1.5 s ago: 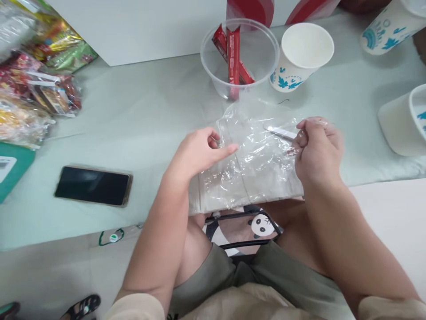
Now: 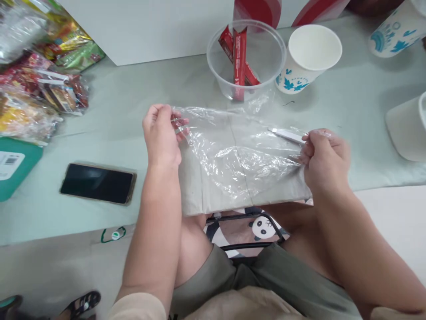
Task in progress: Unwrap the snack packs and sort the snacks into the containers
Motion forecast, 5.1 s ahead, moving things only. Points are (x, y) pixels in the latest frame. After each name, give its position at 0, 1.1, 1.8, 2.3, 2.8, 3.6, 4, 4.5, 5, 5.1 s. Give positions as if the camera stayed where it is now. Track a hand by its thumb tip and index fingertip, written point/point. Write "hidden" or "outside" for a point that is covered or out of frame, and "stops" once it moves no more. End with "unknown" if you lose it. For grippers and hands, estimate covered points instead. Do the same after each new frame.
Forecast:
clear plastic wrap: (236, 151) (239, 154) (252, 135) (253, 127) (241, 145) (242, 134) (251, 130) (250, 133) (250, 140) (246, 136)
left hand: (175, 105)/(170, 114) (190, 101)/(183, 111) (207, 114)/(198, 106) (196, 106)/(191, 112) (189, 106)/(188, 109) (211, 118)/(206, 123) (204, 115)/(204, 126) (201, 121)/(203, 117) (204, 120)/(198, 122) (206, 127)/(197, 112)
right hand: (306, 133)/(306, 143) (295, 140)/(294, 135) (307, 131)/(312, 119) (310, 136)/(307, 142) (287, 138)/(289, 131) unknown

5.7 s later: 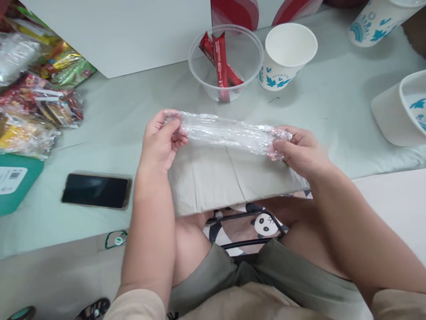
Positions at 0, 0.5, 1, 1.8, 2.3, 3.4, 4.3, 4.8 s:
clear plastic wrap: (226, 133) (224, 135) (218, 158) (215, 163) (241, 166) (236, 145) (249, 153) (252, 160)
left hand: (181, 122)/(179, 118) (168, 110)/(168, 122) (198, 122)/(184, 105) (197, 118)/(204, 114) (212, 129)/(209, 128) (244, 125)/(227, 151) (258, 153)/(245, 166) (256, 157)/(250, 160)
right hand: (268, 144)/(269, 137) (275, 137)/(276, 146) (243, 162)/(234, 151) (211, 222)/(205, 226) (262, 195)/(232, 202) (233, 186)/(227, 182) (252, 167)/(247, 169) (249, 176)/(249, 181)

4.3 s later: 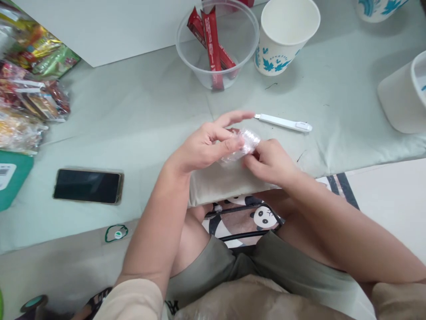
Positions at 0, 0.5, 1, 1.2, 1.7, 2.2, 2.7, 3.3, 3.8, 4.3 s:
clear plastic wrap: (242, 144) (246, 151) (236, 150) (238, 146) (221, 128) (236, 138) (237, 136) (243, 133) (241, 130) (224, 125)
left hand: (250, 142)/(238, 157) (249, 147)/(244, 152) (243, 159)/(242, 153) (248, 163)/(252, 143) (237, 136)/(235, 123) (251, 146)/(246, 144) (253, 145)/(245, 132) (247, 136)/(229, 128) (245, 138)/(235, 127) (230, 138)/(223, 128)
right hand: (246, 159)/(242, 161) (243, 169)/(243, 173) (241, 167)/(240, 169) (240, 165)/(241, 167) (246, 149)/(234, 135) (247, 138)/(248, 137) (241, 141)/(242, 133) (248, 130)/(251, 131) (236, 129)/(246, 128) (218, 130)/(224, 129)

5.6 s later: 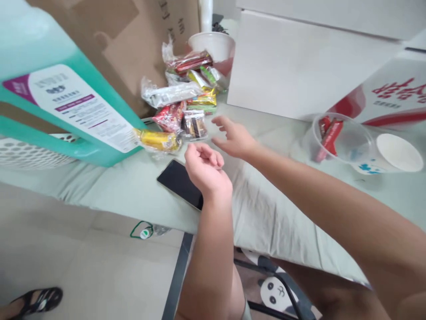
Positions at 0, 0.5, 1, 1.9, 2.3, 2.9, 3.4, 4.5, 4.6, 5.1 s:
white utility knife: outside outside outside (380, 205) (394, 208) (419, 224) outside (388, 224) (384, 223) outside
bundle of brown and red snack packets: (194, 124) (205, 127) (312, 186) (338, 178) (332, 181) (333, 184) (338, 187) (325, 168) (315, 164) (351, 191)
clear plastic wrap: (194, 123) (205, 125) (314, 184) (342, 176) (336, 180) (340, 181) (342, 184) (329, 167) (318, 162) (354, 190)
left hand: (188, 143)/(207, 154) (176, 137)/(197, 153) (286, 150)/(279, 166) (347, 186)/(331, 173) (332, 191)/(330, 178) (332, 193)/(333, 182) (332, 195)/(338, 187) (327, 168)/(310, 155) (318, 162)/(303, 151) (358, 192)/(340, 185)
right hand: (214, 139)/(210, 123) (199, 133)/(205, 121) (297, 194)/(322, 175) (365, 206)/(362, 200) (366, 204)/(356, 204) (367, 208)/(343, 209) (371, 210)/(345, 212) (330, 214)/(323, 223) (333, 215)/(324, 220) (351, 211)/(359, 195)

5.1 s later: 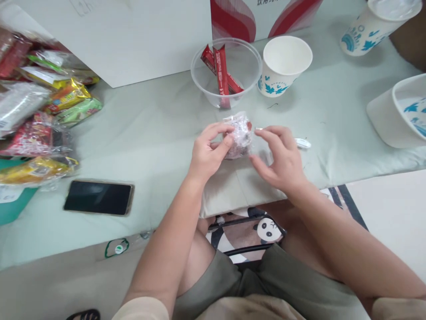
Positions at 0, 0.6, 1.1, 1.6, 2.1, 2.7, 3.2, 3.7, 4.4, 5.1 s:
bundle of brown and red snack packets: (236, 135) (233, 138) (233, 151) (238, 167) (242, 155) (235, 144) (237, 144) (227, 139) (237, 141) (237, 145)
clear plastic wrap: (236, 132) (235, 138) (233, 163) (245, 162) (250, 147) (250, 139) (251, 133) (243, 123) (269, 141) (276, 150)
left hand: (236, 134)/(234, 132) (232, 131)/(227, 127) (234, 148)/(230, 123) (235, 174)/(244, 140) (254, 171)/(245, 139) (229, 135)/(227, 128) (232, 132)/(225, 124) (219, 120)/(228, 126) (242, 145)/(226, 120) (236, 152)/(236, 135)
right hand: (254, 152)/(255, 133) (253, 158)/(249, 162) (248, 161)/(248, 152) (278, 129)/(279, 137) (257, 148)/(260, 148) (282, 127)/(279, 141) (250, 142)/(256, 151) (270, 131)/(268, 134) (273, 144)/(279, 140) (281, 150)/(289, 147)

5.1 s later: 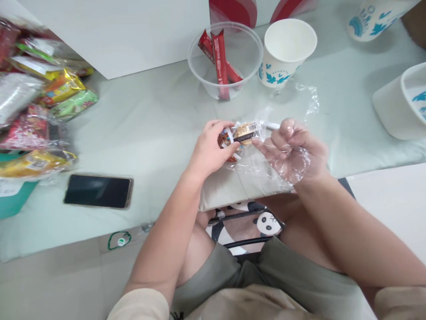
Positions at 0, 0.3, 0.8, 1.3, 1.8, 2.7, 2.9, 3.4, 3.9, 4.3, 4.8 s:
bundle of brown and red snack packets: (236, 138) (227, 133) (233, 135) (230, 138) (222, 130) (234, 119) (259, 82) outside (232, 66) stops
clear plastic wrap: (276, 142) (281, 131) (266, 142) (273, 138) (269, 138) (261, 141) (274, 116) (265, 118) (258, 127) (277, 133) (257, 140)
left hand: (235, 145)/(235, 127) (226, 140)/(222, 122) (238, 154)/(243, 132) (231, 155)/(237, 133) (232, 143)/(227, 121) (241, 111)/(231, 105) (281, 72)/(260, 70) (270, 25)/outside (244, 66)/(232, 54) (263, 124)/(246, 112) (197, 119)/(205, 124)
right hand: (281, 141)/(289, 138) (288, 135)/(298, 135) (277, 126)/(280, 141) (304, 123)/(304, 137) (301, 127)/(301, 144) (285, 116)/(284, 133) (292, 104)/(292, 120) (301, 100)/(303, 115) (290, 104)/(290, 120) (314, 98)/(309, 125) (308, 114)/(304, 128)

